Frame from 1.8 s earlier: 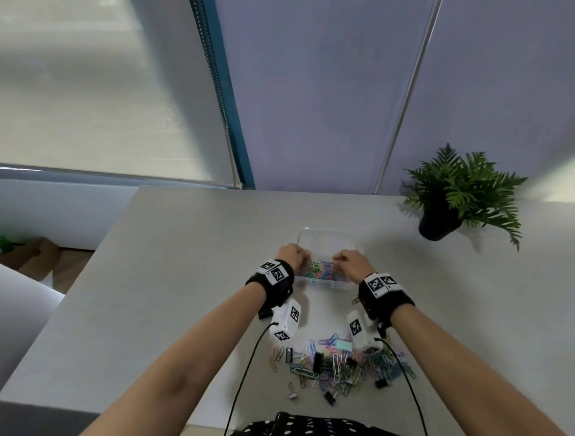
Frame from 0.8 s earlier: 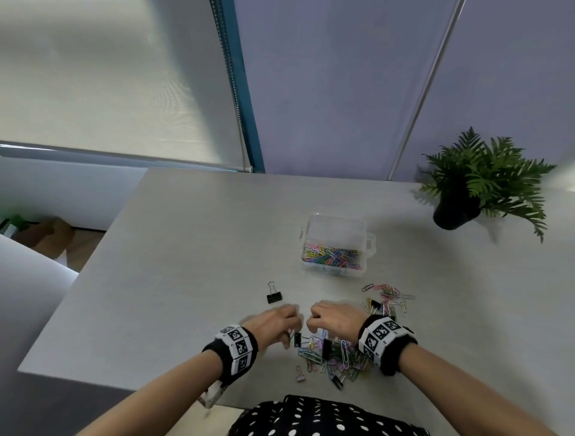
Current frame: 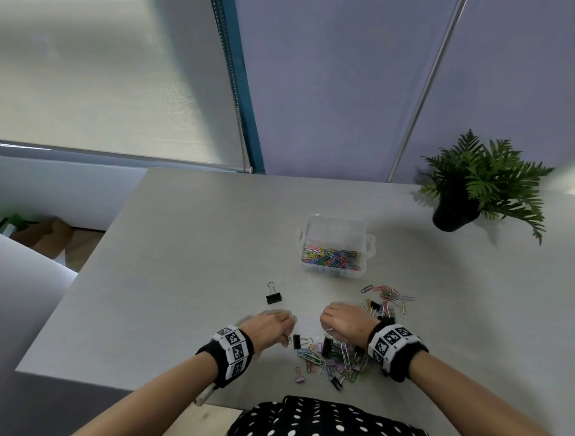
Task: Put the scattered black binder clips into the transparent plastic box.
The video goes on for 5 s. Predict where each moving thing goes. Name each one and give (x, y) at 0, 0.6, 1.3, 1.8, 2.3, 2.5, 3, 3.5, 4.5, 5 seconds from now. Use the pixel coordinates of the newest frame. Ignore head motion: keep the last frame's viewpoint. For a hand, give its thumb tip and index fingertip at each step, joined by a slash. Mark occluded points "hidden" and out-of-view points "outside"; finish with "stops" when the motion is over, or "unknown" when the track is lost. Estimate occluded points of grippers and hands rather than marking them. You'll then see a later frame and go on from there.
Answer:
large shiny black binder clip: (327, 347) (327, 347) (327, 347) (322, 330) (316, 315) (321, 302) (325, 290) stops
medium black binder clip: (297, 342) (297, 342) (297, 342) (286, 329) (275, 316) stops
few colorful paper clips: hidden (343, 302) (352, 258) hidden hidden hidden hidden hidden hidden hidden
left hand: (291, 336)/(288, 326) (294, 309)/(291, 308) (301, 245)/(312, 247) (293, 378)/(311, 366) (305, 346)/(314, 338) (308, 334)/(324, 322) (308, 334)/(314, 318) (305, 324)/(308, 320) (323, 251)/(319, 243) (282, 294)/(296, 299)
right hand: (328, 326)/(327, 324) (337, 295)/(337, 292) (356, 259)/(349, 251) (355, 383)/(328, 347) (343, 314)/(335, 295) (350, 337)/(338, 317) (336, 357)/(326, 335) (325, 355)/(325, 339) (348, 274)/(343, 269) (346, 258)/(339, 250)

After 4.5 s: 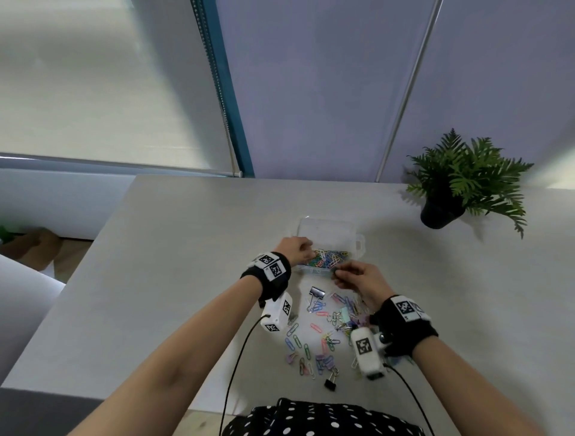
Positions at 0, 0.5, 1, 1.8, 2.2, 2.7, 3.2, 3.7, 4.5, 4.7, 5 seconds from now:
left hand: (313, 253)/(309, 244) (273, 297)/(288, 301) (288, 324)/(292, 302) (291, 329)/(294, 314) (288, 322)/(292, 318) (302, 252)/(305, 251) (262, 268)/(279, 270) (280, 339)/(288, 321) (286, 332)/(291, 331) (290, 330)/(293, 328) (282, 341)/(295, 326)
right hand: (338, 275)/(334, 270) (336, 258)/(329, 251) (315, 329)/(317, 305) (318, 333)/(312, 318) (325, 339)/(317, 326) (332, 344)/(322, 327) (325, 280)/(324, 283) (315, 302)/(303, 294) (314, 348)/(315, 346) (308, 353)/(306, 354) (311, 369)/(306, 368)

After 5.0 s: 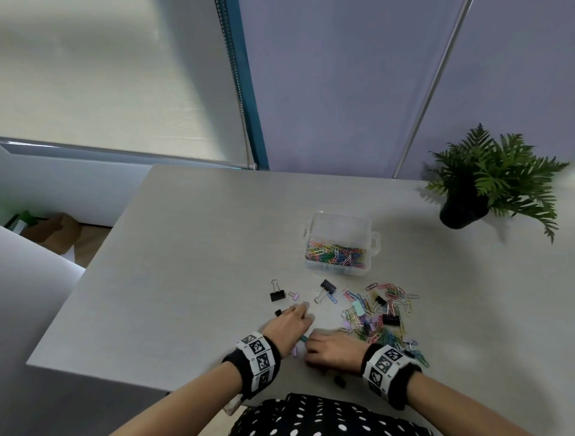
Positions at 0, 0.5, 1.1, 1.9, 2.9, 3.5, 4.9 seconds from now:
left hand: (293, 335)/(306, 321) (301, 334)/(311, 314) (319, 251)/(323, 249) (296, 286)/(297, 283) (311, 287)/(316, 283) (329, 305)/(334, 297) (322, 271)/(324, 270)
right hand: (321, 365)/(316, 364) (320, 346)/(318, 350) (349, 251)/(350, 248) (343, 296)/(344, 281) (347, 308)/(346, 302) (343, 297)/(344, 289) (352, 254)/(354, 249)

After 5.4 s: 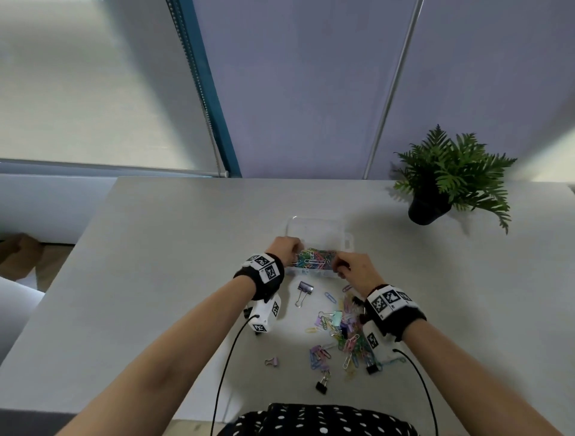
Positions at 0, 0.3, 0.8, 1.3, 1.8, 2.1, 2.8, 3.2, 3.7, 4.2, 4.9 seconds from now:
large shiny black binder clip: (305, 288) (305, 288) (305, 288) (305, 288) (283, 294) (278, 299) (266, 311) stops
large black binder clip: hidden hidden (345, 329) (313, 336) stops
small black binder clip: hidden (356, 300) (343, 305) (336, 305) (329, 314) (313, 316) stops
left hand: (290, 253)/(298, 249) (311, 321)/(325, 322) (309, 344)/(335, 327) (289, 353)/(297, 335) (311, 319)/(318, 294) (299, 324)/(299, 307) (333, 318)/(341, 308) (327, 315)/(328, 315) (303, 254)/(301, 252) (300, 249)/(306, 248) (323, 318)/(334, 304)
right hand: (344, 270)/(336, 271) (350, 343)/(343, 330) (358, 380)/(342, 331) (352, 319)/(347, 312) (338, 325)/(330, 303) (330, 319)/(330, 319) (342, 256)/(343, 253) (336, 249)/(327, 247) (345, 294)/(339, 287) (334, 294)/(329, 289) (367, 312)/(358, 299)

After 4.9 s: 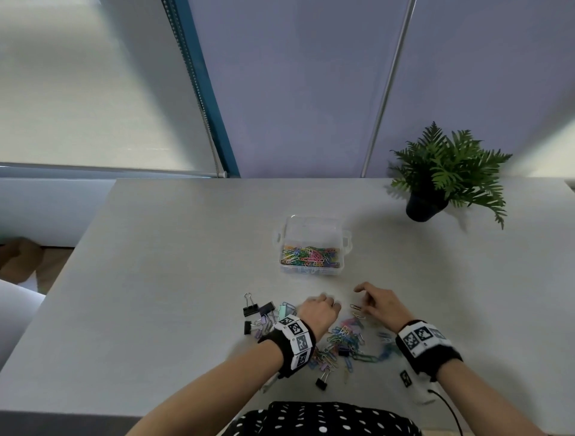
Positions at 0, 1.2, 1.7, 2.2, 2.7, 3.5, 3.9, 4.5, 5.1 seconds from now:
few blue paper clips: hidden hidden (381, 356) (384, 348) (367, 334) (327, 249) hidden hidden hidden
few green paper clips: hidden hidden hidden hidden (366, 358) (366, 358) (366, 358) (366, 358) (364, 329)
left hand: (323, 315)/(333, 301) (306, 271)/(310, 270) (315, 275)/(327, 269) (345, 322)/(356, 314) (337, 319)/(341, 314) (311, 250)/(311, 246) (291, 241)/(301, 243) (331, 335)/(346, 311) (334, 321)/(334, 317)
right hand: (366, 309)/(357, 295) (336, 278)/(341, 276) (360, 284)/(355, 276) (386, 352)/(380, 328) (374, 337)/(373, 335) (332, 257)/(333, 253) (348, 258)/(339, 256) (371, 366)/(370, 315) (370, 330)/(370, 328)

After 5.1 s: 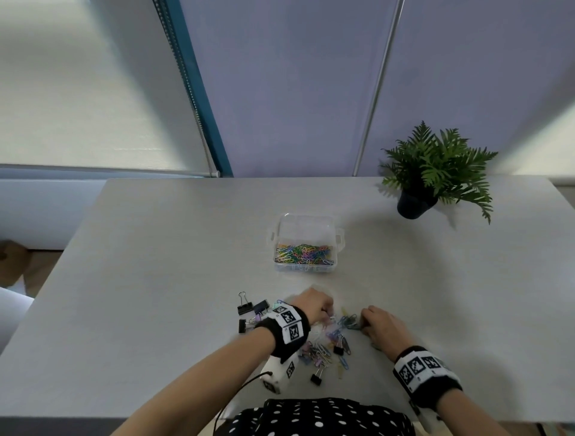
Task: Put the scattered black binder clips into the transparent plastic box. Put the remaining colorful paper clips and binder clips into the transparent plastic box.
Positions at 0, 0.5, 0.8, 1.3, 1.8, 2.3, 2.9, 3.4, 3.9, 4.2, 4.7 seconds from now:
few green paper clips: (358, 325) (341, 282) (325, 253) hidden hidden hidden hidden hidden hidden hidden hidden
tangled bunch of colorful clips: hidden (347, 320) (347, 320) (347, 320) (347, 320) (351, 319) (320, 290) (317, 280) (318, 294) (322, 297) (317, 295)
left hand: (328, 317)/(328, 313) (307, 271)/(307, 266) (287, 244)/(291, 241) (308, 285)/(317, 288) (324, 336)/(334, 321) (337, 312)/(344, 303) (315, 291)/(316, 287) (310, 277)/(312, 274) (311, 288)/(318, 278) (316, 298)/(324, 291) (310, 297)/(320, 289)
right hand: (363, 325)/(364, 323) (346, 290)/(347, 288) (325, 256)/(326, 253) (373, 308)/(369, 300) (376, 332)/(377, 329) (365, 324)/(367, 319) (354, 328)/(354, 325) (355, 336)/(353, 335) (354, 331)/(355, 329) (345, 296)/(339, 295) (315, 304)/(320, 303)

